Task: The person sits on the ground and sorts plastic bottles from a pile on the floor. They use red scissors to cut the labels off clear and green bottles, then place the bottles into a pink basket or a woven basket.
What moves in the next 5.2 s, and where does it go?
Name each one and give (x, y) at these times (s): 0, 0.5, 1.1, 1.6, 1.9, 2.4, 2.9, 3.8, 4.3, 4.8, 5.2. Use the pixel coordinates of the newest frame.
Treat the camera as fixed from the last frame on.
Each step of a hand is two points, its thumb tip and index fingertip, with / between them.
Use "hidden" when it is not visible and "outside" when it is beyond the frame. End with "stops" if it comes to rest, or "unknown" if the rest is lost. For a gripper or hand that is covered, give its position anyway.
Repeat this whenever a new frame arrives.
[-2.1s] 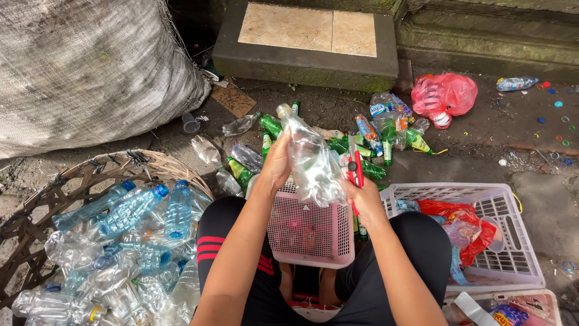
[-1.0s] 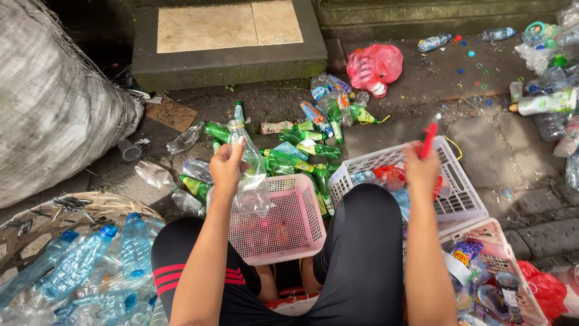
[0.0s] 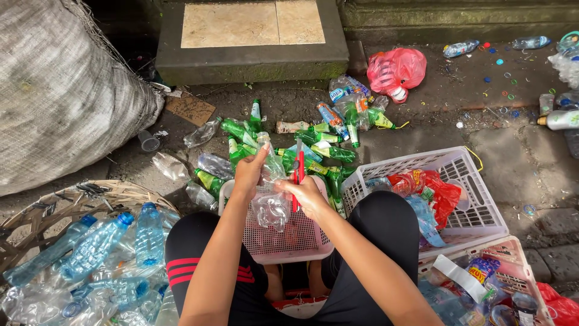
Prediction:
large clear plastic bottle: (270, 181) (279, 165) (201, 151) (22, 314) outside stops
red cutting tool: (298, 172) (312, 162) (370, 153) (370, 156) (369, 157) (368, 152) (363, 152) (336, 193) (331, 196) (306, 173) (305, 176)
left hand: (267, 146)/(264, 164) (272, 171)/(269, 180) (198, 173)/(195, 177) outside/(44, 320) outside (32, 307)/(56, 276) (184, 140)/(193, 144) (184, 144)/(185, 147) stops
right hand: (275, 183)/(290, 181) (290, 167)/(304, 166) (366, 135)/(362, 143) (371, 137)/(366, 145) (370, 138)/(366, 146) (362, 139)/(361, 142) (358, 142)/(357, 142) (343, 188)/(342, 190) (336, 184)/(337, 189) (315, 168)/(308, 172) (310, 167)/(308, 176)

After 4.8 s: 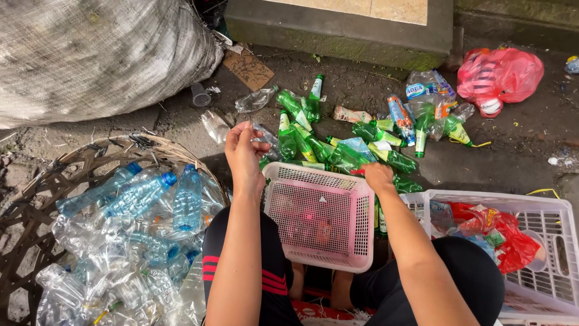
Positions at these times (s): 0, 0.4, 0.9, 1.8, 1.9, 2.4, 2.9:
red cutting tool: (358, 172) (356, 174) (354, 153) (347, 144) (330, 145) (242, 178) (281, 140)
green bottle with yellow label: (353, 157) (353, 157) (353, 157) (342, 150) (347, 149) stops
left hand: (246, 124)/(246, 125) (249, 126)/(250, 128) (224, 131)/(223, 131) (178, 151)/(179, 151) (178, 151)/(180, 150) (186, 146)/(189, 148) (187, 145)/(191, 145)
right hand: (371, 170)/(360, 171) (364, 166)/(358, 174) (367, 155)/(356, 155) (350, 150)/(348, 147) (331, 149)/(333, 146) (249, 178)/(248, 177) (289, 147)/(288, 142)

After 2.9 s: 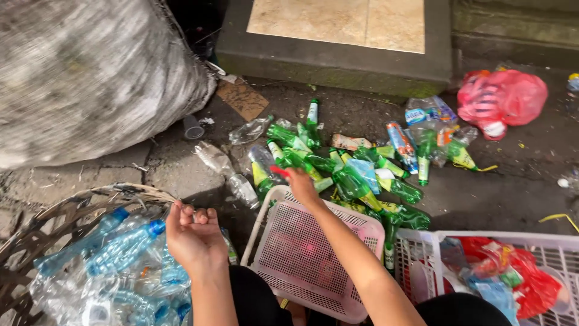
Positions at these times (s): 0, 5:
red cutting tool: (280, 171) (396, 166)
left hand: (172, 207)/(178, 205) (190, 215)/(200, 211)
right hand: (289, 178)/(288, 174) (401, 171)/(398, 168)

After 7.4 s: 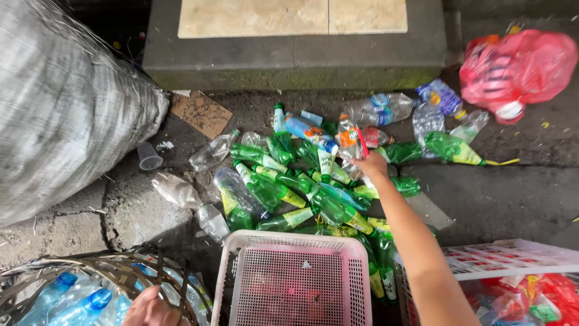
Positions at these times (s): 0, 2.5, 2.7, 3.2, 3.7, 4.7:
red cutting tool: (363, 144) (373, 143) (380, 145) (312, 282) outside outside
clear bottle with red label: (373, 138) (374, 153) (363, 162) (279, 288) (274, 279) (256, 277)
clear bottle with orange label: (348, 142) (280, 107) stops
left hand: (148, 298)/(161, 285) outside/(245, 313) (245, 317)/(240, 303) (250, 307)/(255, 292) (246, 297)/(250, 287) (221, 302)/(224, 293)
right hand: (352, 163)/(360, 161) (386, 150)/(382, 137) (379, 160)/(379, 155) (306, 314)/(300, 287) outside outside

